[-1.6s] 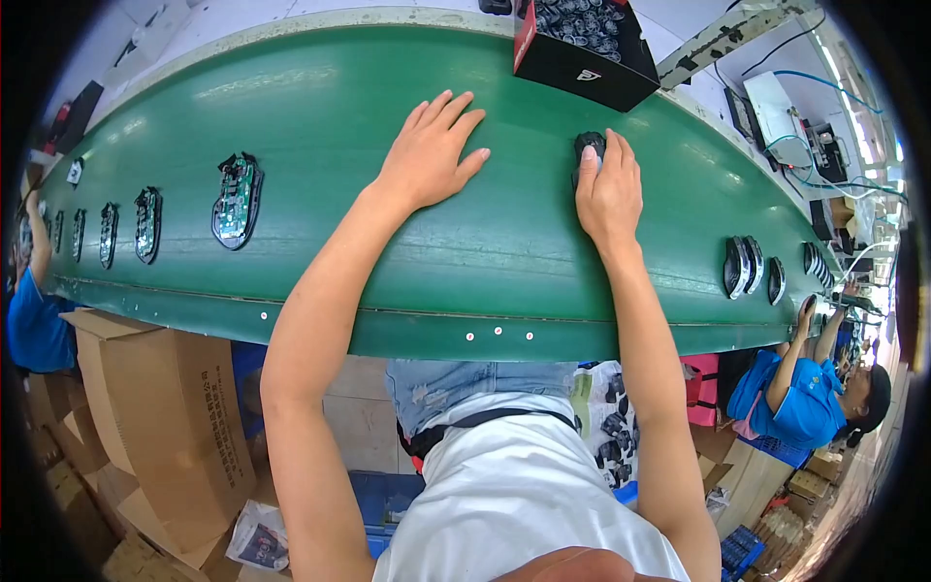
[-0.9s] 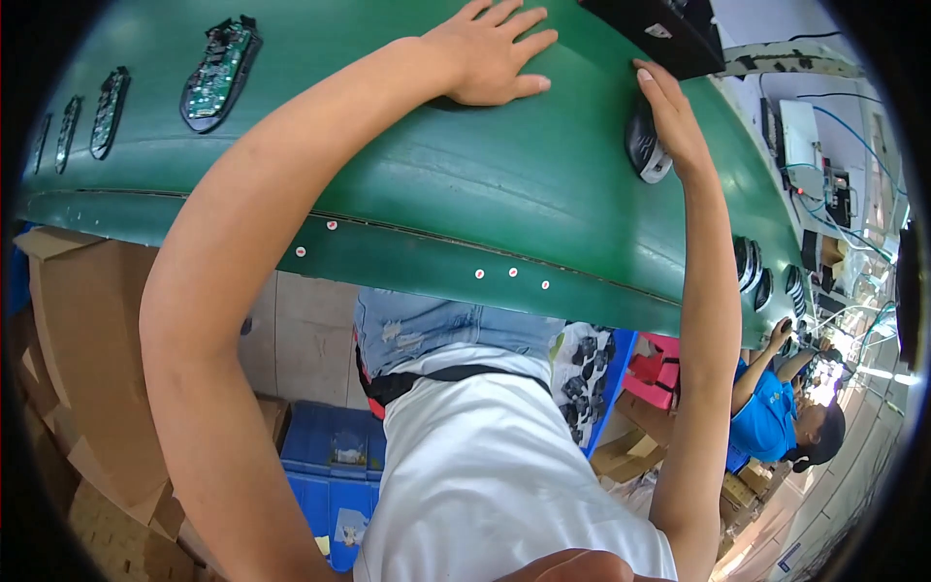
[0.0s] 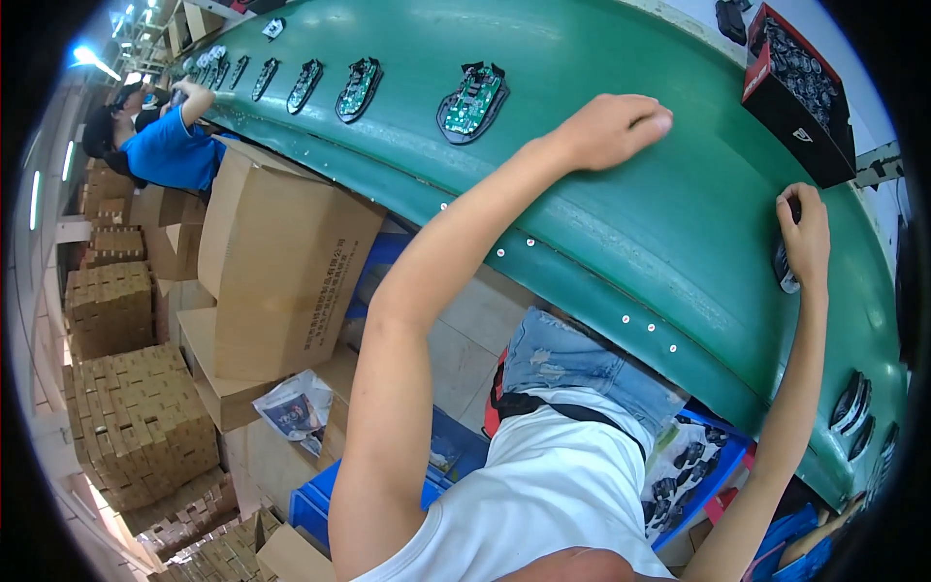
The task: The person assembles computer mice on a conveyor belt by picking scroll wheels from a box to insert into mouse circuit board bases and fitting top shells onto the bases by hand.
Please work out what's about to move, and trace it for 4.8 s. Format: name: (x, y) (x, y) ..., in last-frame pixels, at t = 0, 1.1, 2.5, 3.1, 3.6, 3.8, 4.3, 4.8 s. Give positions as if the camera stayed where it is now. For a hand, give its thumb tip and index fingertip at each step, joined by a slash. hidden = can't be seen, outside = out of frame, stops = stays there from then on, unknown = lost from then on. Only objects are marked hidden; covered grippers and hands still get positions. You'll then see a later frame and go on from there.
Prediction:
black and silver assembled mouse: (787, 253) (797, 254) hidden (795, 244) (780, 245) (776, 254) (776, 265) (777, 222)
left hand: (667, 128)/(666, 124) (684, 167)/(690, 138) (728, 193)/(735, 156) (728, 203)/(737, 166) (777, 258)/(777, 194) (782, 272)/(774, 218) (782, 302)/(778, 244) (785, 247)/(775, 220)
right hand: (787, 197)/(792, 196) (804, 197)/(807, 179) unknown

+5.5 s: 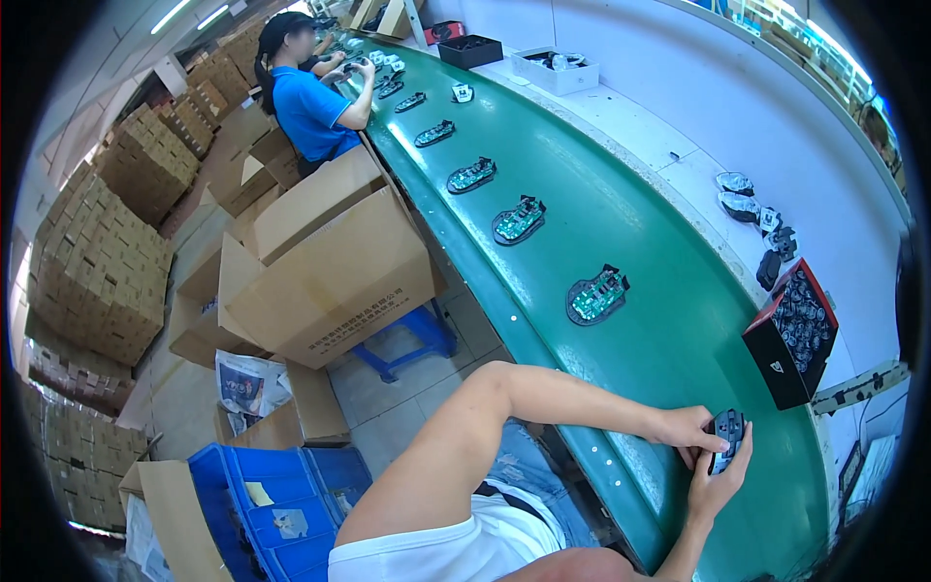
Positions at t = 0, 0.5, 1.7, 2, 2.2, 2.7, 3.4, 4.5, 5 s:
black and silver assembled mouse: (724, 438) (723, 441) outside outside (752, 561) (760, 531) (760, 549) stops
mouse base with green circuit board: (596, 295) (596, 295) (596, 295) (596, 295) (596, 295) (642, 351) (684, 410) (701, 402) (743, 409)
left hand: (724, 446)/(721, 449) (726, 446)/(719, 452) (718, 431)/(711, 437) (721, 435)/(714, 440) (715, 433)/(717, 423) (640, 340)/(647, 304) (711, 412)/(724, 394) (698, 438)/(735, 391) (671, 445)/(726, 376)

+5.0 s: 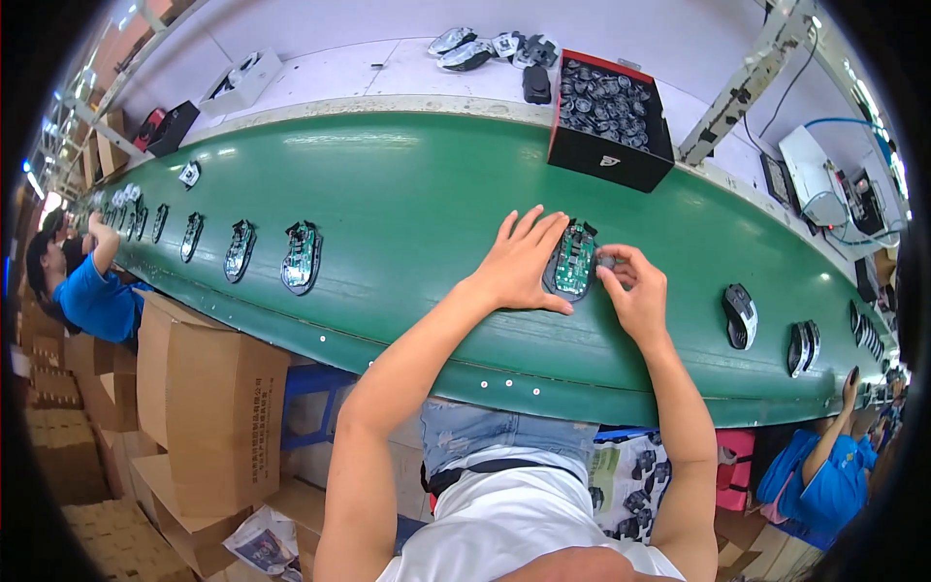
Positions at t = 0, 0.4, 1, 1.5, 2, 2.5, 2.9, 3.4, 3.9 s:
mouse base with green circuit board: (572, 260) (578, 277) (584, 285) (587, 287) (592, 289) (593, 289) (601, 290) stops
left hand: (564, 312)/(561, 215) (571, 331)/(567, 233) (576, 332)/(576, 245) (578, 330)/(581, 247) (582, 332)/(585, 251) (586, 329)/(589, 250) (591, 327)/(600, 248) (601, 330)/(608, 250) (602, 330)/(604, 246)
right hand: (602, 272)/(605, 243) (597, 266)/(599, 240) (607, 269)/(604, 249) (606, 268)/(605, 249) (603, 270)/(600, 233) (610, 267)/(601, 237) (616, 272)/(605, 241) (627, 263)/(628, 250) (621, 262)/(616, 247)

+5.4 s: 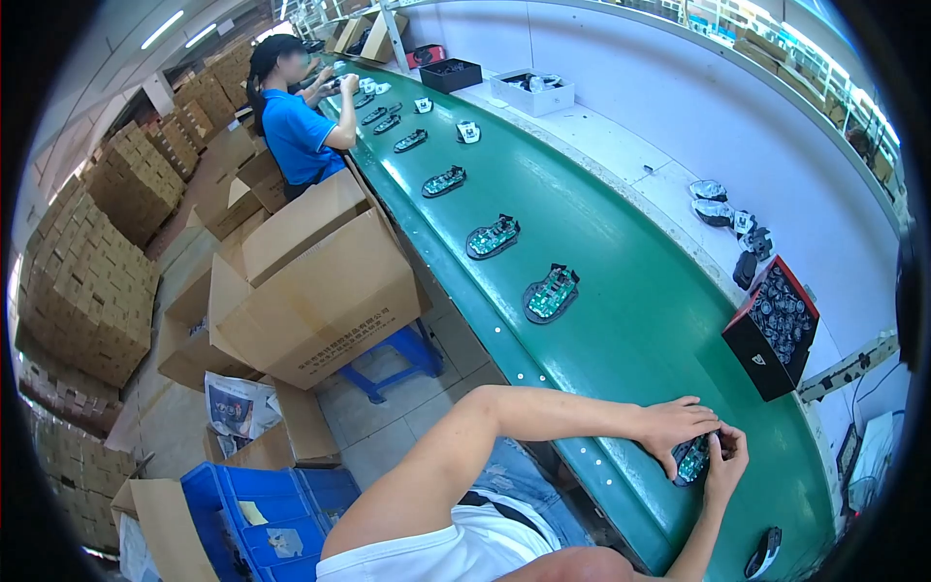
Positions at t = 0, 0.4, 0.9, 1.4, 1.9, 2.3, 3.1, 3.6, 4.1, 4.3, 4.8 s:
mouse base with green circuit board: (691, 455) (688, 451) (694, 449) (702, 449) (710, 448) (710, 434) (707, 442) stops
mouse base with green circuit board: (550, 294) (550, 294) (550, 294) (550, 294) (550, 294) (550, 294) (581, 332) (671, 397) (678, 401) (675, 396) (674, 391)
black scroll wheel: hidden hidden hidden hidden hidden hidden hidden hidden hidden (790, 337) (706, 391)
right hand: (713, 436)/(720, 428) (706, 443)/(716, 433) (702, 444)/(712, 433) (697, 447)/(710, 436) (702, 443)/(711, 430) (695, 442)/(725, 412) (765, 396)/(769, 383) (765, 338)/(769, 337) (770, 370)/(770, 365) (785, 337)/(787, 329) (712, 388)/(708, 378)

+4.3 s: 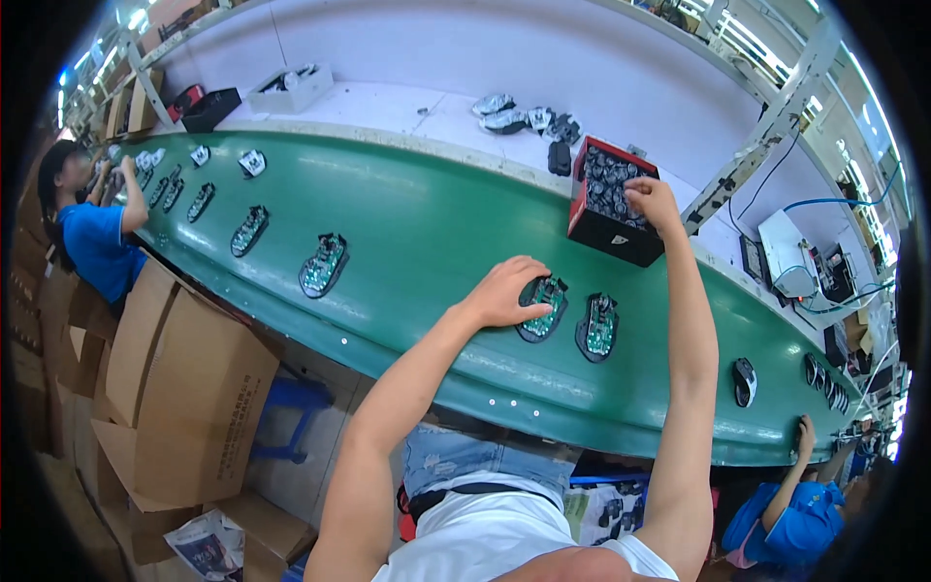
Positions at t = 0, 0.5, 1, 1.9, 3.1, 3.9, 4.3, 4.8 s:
mouse base with green circuit board: (541, 307) (542, 306) (542, 309) hidden (559, 317) (564, 319) (573, 322) (582, 323)
black scroll wheel: (630, 194) (570, 281) (560, 280) (577, 280) (571, 290) (574, 294) (581, 295) (603, 309)
left hand: (546, 312)/(546, 272) (543, 338)/(548, 271) (543, 320)/(545, 276) unknown
right hand: (624, 195)/(622, 188) (575, 276)/(566, 269) (564, 291)/(556, 269) (577, 284)/(570, 269) (570, 300)/(576, 281) (577, 306)/(577, 289) (584, 304)/(582, 288) (749, 478)/(752, 472)

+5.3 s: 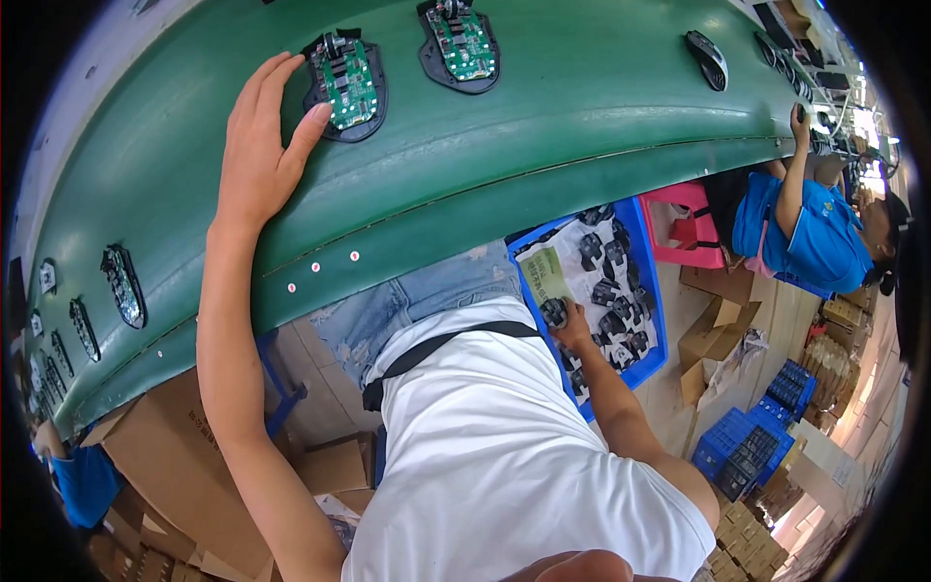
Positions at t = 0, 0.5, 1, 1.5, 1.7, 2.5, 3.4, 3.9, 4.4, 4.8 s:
black and silver mouse top shell: (554, 311) (568, 309) (560, 287) (579, 272) (615, 307) (476, 11) (465, 32) (447, 54) (461, 54) (485, 53)
left hand: (325, 104)/(296, 56) (324, 112)/(301, 61) (340, 113)/(318, 60) (364, 124)/(334, 71) (356, 126)/(326, 72) (369, 134)/(341, 80) (382, 155)/(353, 97) (375, 140)/(352, 89) (379, 140)/(354, 89) (384, 139)/(362, 88)
right hand: (549, 330)/(563, 297) (564, 317)/(575, 309) (571, 279)/(583, 283) (598, 273)/(590, 270) (645, 297)/(613, 269) (477, 14)/outside (500, 42)/(507, 2) outside (475, 13)/outside outside

